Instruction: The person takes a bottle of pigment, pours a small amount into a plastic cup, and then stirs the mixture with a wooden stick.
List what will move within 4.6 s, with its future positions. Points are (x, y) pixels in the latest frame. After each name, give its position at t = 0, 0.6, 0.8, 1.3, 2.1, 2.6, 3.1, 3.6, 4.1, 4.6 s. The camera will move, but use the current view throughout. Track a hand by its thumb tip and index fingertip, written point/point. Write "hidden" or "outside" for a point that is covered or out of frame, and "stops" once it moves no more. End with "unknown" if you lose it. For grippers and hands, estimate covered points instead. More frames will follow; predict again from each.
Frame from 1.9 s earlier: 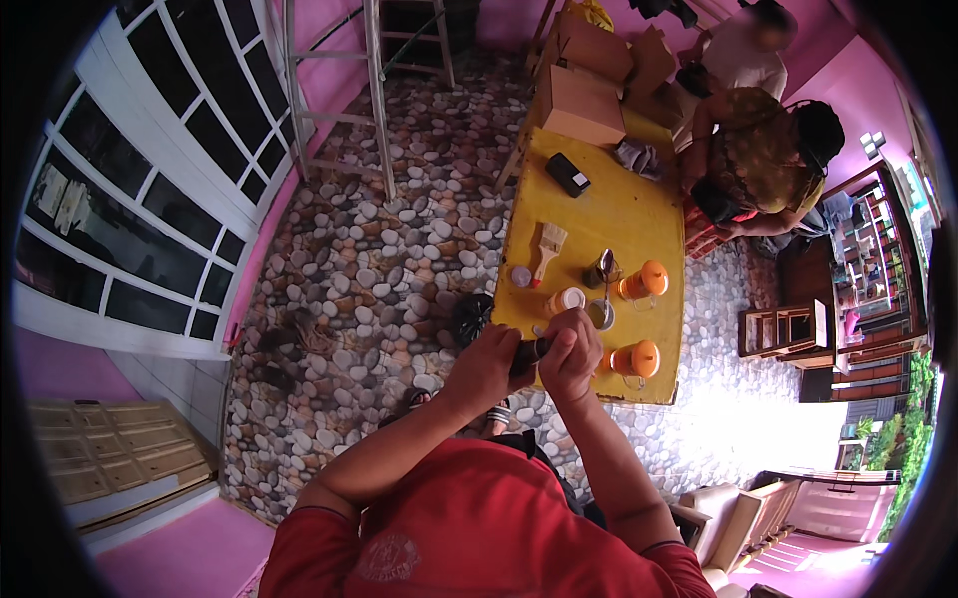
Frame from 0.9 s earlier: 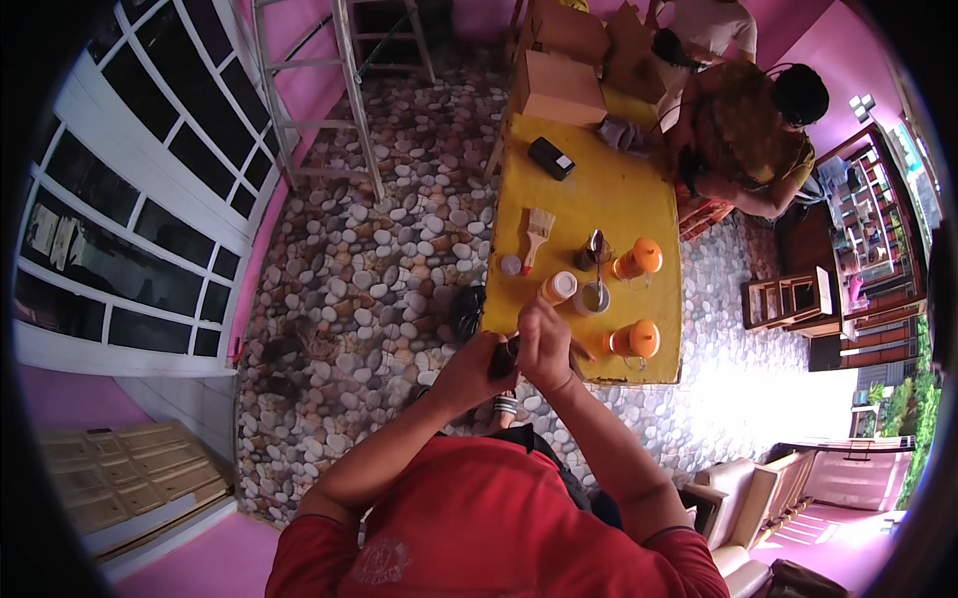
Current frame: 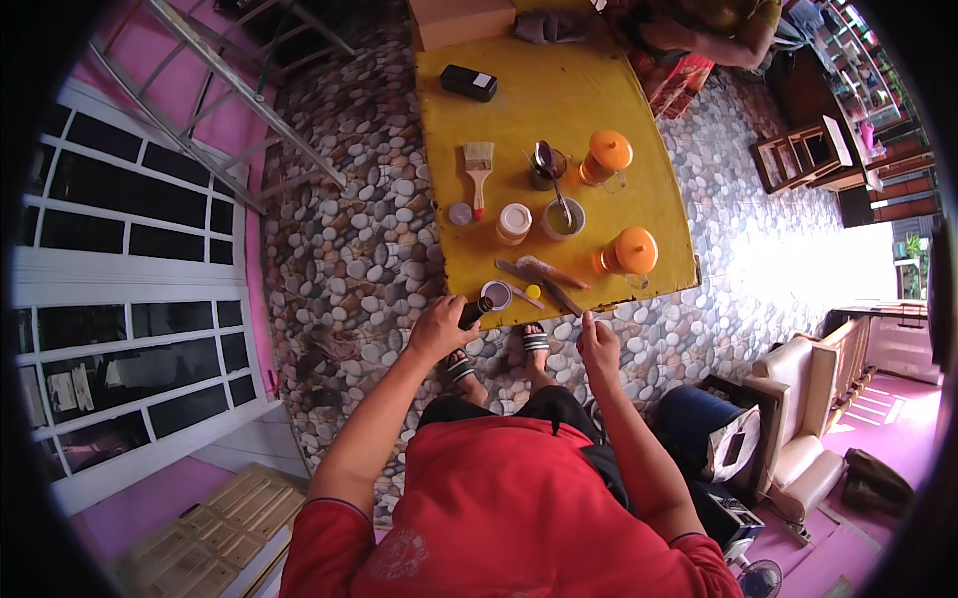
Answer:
dark pigment bottle: (473, 312) (474, 313) (475, 311) (474, 310) (479, 310) (479, 308) (468, 304) (476, 286) (478, 278) (477, 250)
left hand: (478, 325)/(462, 308) (476, 329)/(461, 312) (475, 329)/(459, 311) (474, 328)/(459, 309) (478, 328)/(463, 310) (482, 323)/(466, 304) (483, 313)/(464, 297) (494, 296)/(475, 273) (503, 290)/(486, 258) (499, 257)/(482, 234)
right hand: (589, 313)/(583, 342) (580, 313)/(574, 341) (577, 313)/(572, 341) (575, 313)/(570, 342) (572, 311)/(569, 340) (573, 309)/(568, 338) (557, 315)/(548, 316) (489, 271)/(497, 265) (488, 264)/(493, 259) (505, 239)/(507, 243)

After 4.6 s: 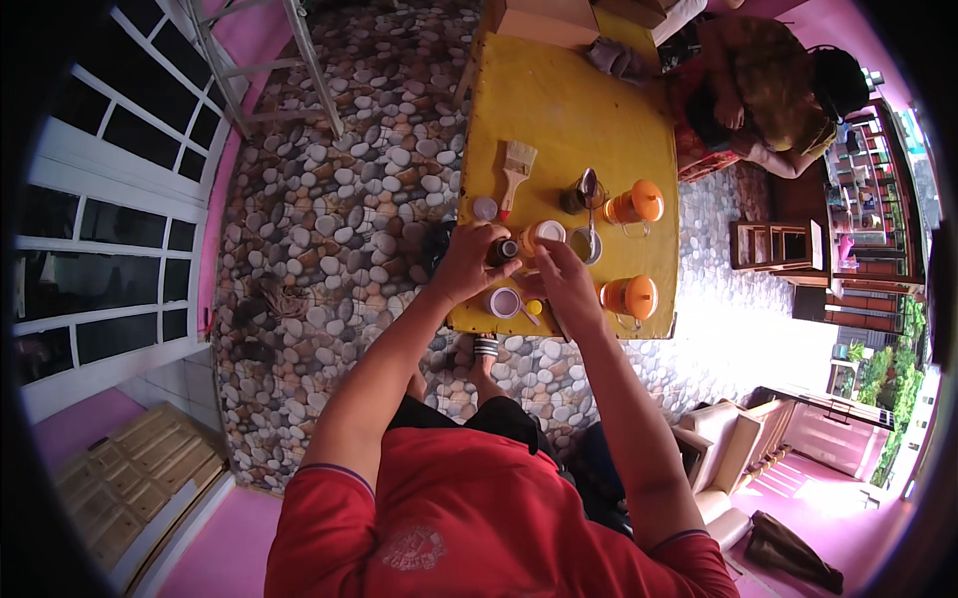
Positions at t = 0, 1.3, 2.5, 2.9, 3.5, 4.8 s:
plastic cup of lilac paint: (503, 303) (503, 303) (504, 305) (503, 313) (481, 324) (394, 343)
wooden stirring stick: (530, 315) (512, 297) (538, 307) (521, 314) hidden hidden
left hand: (517, 265)/(508, 237) (467, 326)/(465, 287) (515, 323)/(502, 285) (512, 336)/(500, 288) (496, 347)/(477, 298) (417, 352)/(366, 320)
right hand: (537, 251)/(533, 255) (513, 298)/(514, 290) (557, 310)/(561, 303) (531, 319)/(535, 313) (514, 333)/(520, 328) (399, 331)/(399, 323)

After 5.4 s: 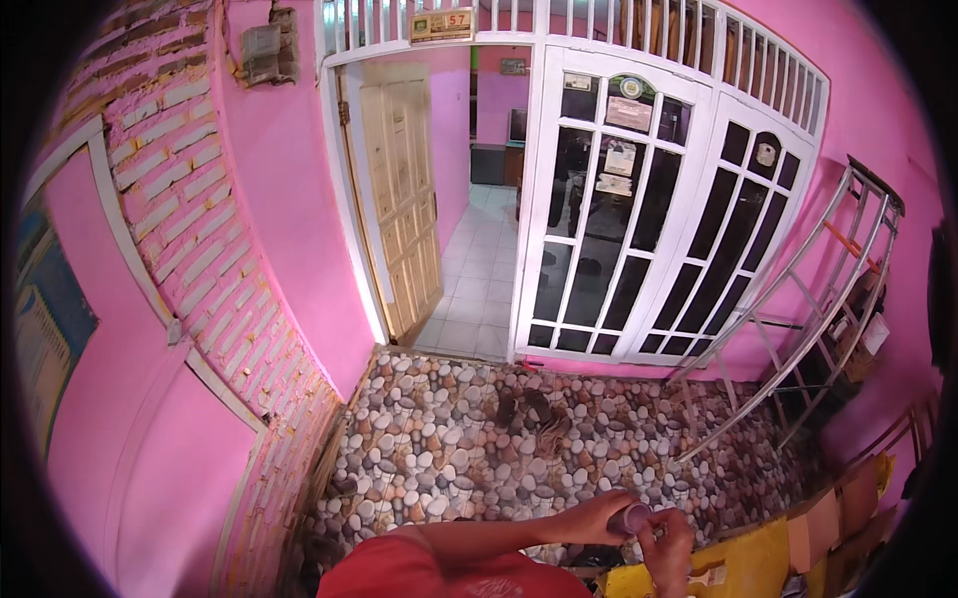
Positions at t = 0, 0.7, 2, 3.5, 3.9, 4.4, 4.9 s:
plastic cup of lilac paint: (632, 520) (639, 522) (653, 527) (657, 533) (658, 534) stops
left hand: (628, 536)/(640, 504) (632, 539)/(646, 507) (641, 547)/(667, 510) (645, 553)/(673, 522) (646, 553)/(674, 524) stops
right hand: (644, 528)/(654, 524) (655, 522)/(665, 519) (676, 534)/(686, 526) (669, 541)/(682, 535) (674, 539)/(687, 533) (673, 547)/(686, 542) (680, 549)/(692, 544)

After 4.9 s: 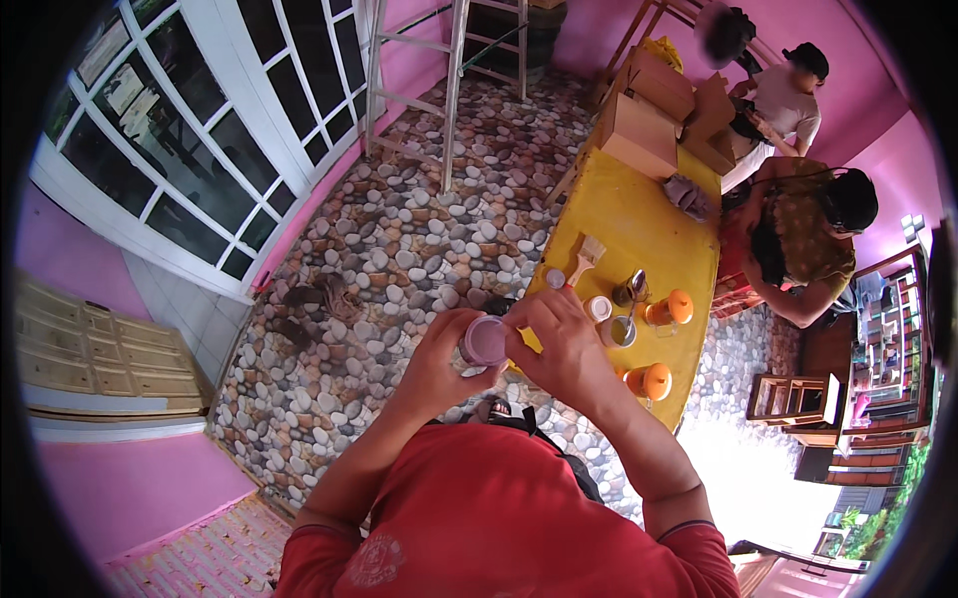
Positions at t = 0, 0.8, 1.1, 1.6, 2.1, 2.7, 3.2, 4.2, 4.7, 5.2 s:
plastic cup of lilac paint: (485, 342) (499, 343) (504, 344) (503, 344) (503, 344) (505, 343) (513, 343) stops
wooden stirring stick: (506, 330) (533, 334) (527, 338) (506, 360) (528, 344) (527, 341) (526, 338) (527, 337) (528, 337) hidden
left hand: (498, 367)/(485, 318) (511, 368)/(497, 319) (512, 370)/(500, 318) (513, 372)/(504, 318) (512, 371)/(505, 319) (517, 371)/(511, 320) (521, 371)/(514, 318) stops
right hand: (514, 334)/(519, 322) (562, 340)/(575, 332) (553, 345)/(565, 338) (529, 360)/(533, 351) (534, 347)/(536, 334) (528, 348)/(534, 338) (547, 348)/(553, 340) (541, 349)/(548, 339) (545, 343)/(549, 333) (547, 337)/(552, 327)

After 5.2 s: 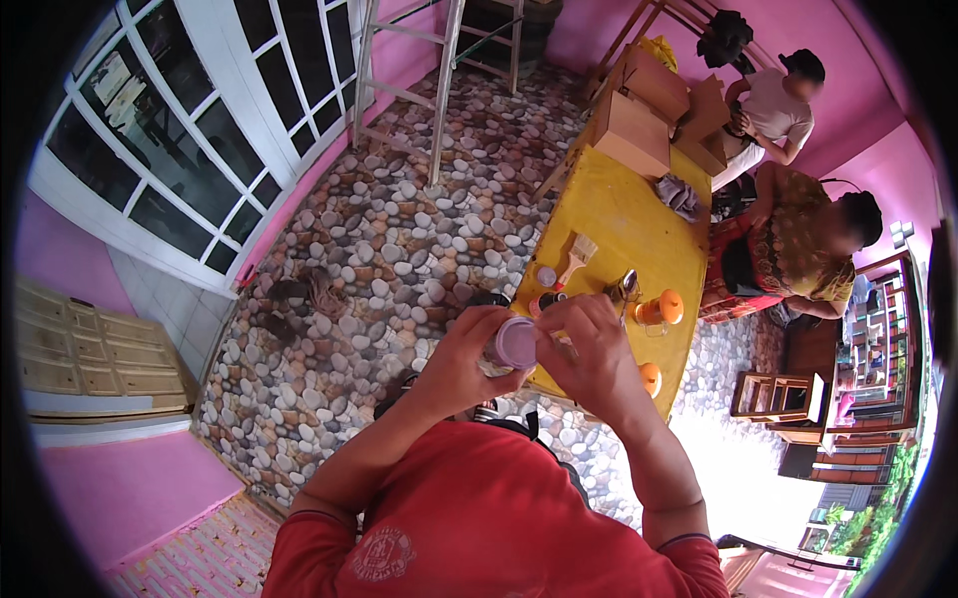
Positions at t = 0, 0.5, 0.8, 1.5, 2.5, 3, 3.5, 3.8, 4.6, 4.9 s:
plastic cup of lilac paint: (513, 345) (512, 348) (505, 358) (516, 358) (518, 361) (527, 363) (532, 363) (531, 361) (527, 360) (524, 359)
wooden stirring stick: hidden hidden hidden hidden (548, 354) (539, 379) (555, 359) (573, 353) (543, 337) (537, 335)
left hand: (522, 376)/(517, 320) (520, 380)/(515, 323) (514, 390)/(511, 336) (524, 387)/(522, 333) (523, 392)/(522, 338) (526, 394)/(528, 336) (535, 391)/(534, 336) (534, 390)/(532, 334) (532, 390)/(534, 339) (526, 388)/(525, 334)
right hand: (546, 342)/(553, 332) (539, 361)/(546, 352) (534, 365)/(541, 359) (547, 352)/(557, 347) (568, 364)/(579, 364) (553, 388)/(561, 386) (577, 369)/(588, 369) (596, 360)/(612, 359) (562, 351)/(566, 335) (575, 337)/(579, 314)

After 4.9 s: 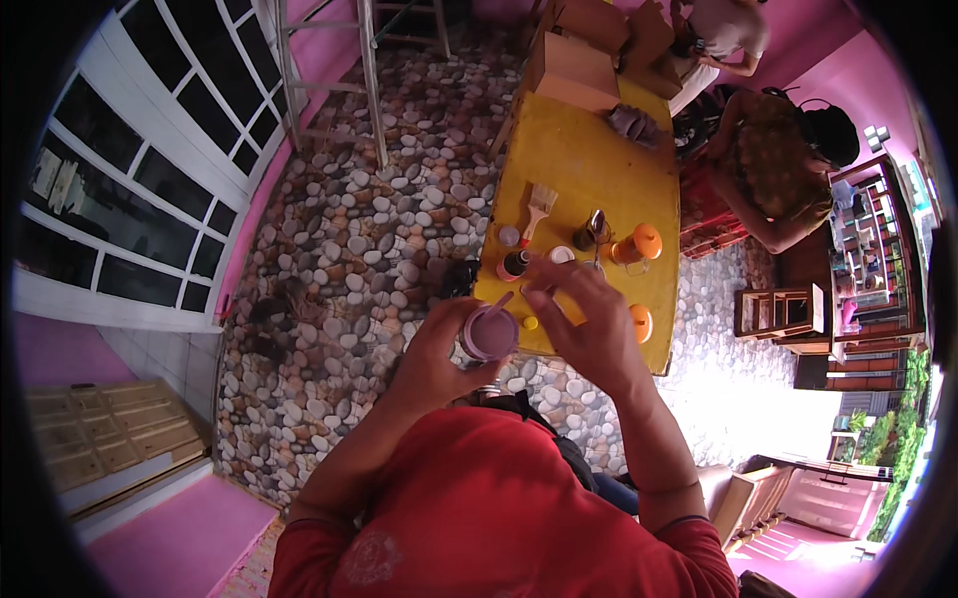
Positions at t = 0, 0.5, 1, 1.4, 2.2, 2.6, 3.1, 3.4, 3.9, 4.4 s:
plastic cup of lilac paint: (489, 333) (460, 344) (442, 356) (440, 351) (433, 353) (441, 354) (448, 357) (428, 372) (380, 410) (422, 390)
wooden stirring stick: (498, 305) (461, 321) (439, 330) (436, 325) (430, 327) (437, 328) (442, 333) (417, 351) (365, 390) (414, 369)
paint-stained paintbrush: hidden (558, 313) (558, 313) (558, 313) (558, 313) (558, 313) (565, 309) (554, 290) (569, 254) (595, 302)
left hand: (500, 363)/(485, 307) (476, 369)/(453, 318) (463, 375)/(431, 330) (458, 369)/(427, 325) (454, 373)/(424, 328) (460, 374)/(431, 329) (470, 375)/(438, 337) (452, 385)/(411, 355) (406, 415)/(364, 395) (444, 400)/(411, 373)
right hand: (536, 301)/(535, 275) (525, 333)/(530, 302) (534, 286)/(540, 268) (527, 267)/(528, 251) (556, 276)/(567, 258) (578, 334)/(583, 327) (584, 333)/(587, 333) (585, 323)/(586, 323) (602, 287)/(590, 279) (614, 329)/(599, 329)

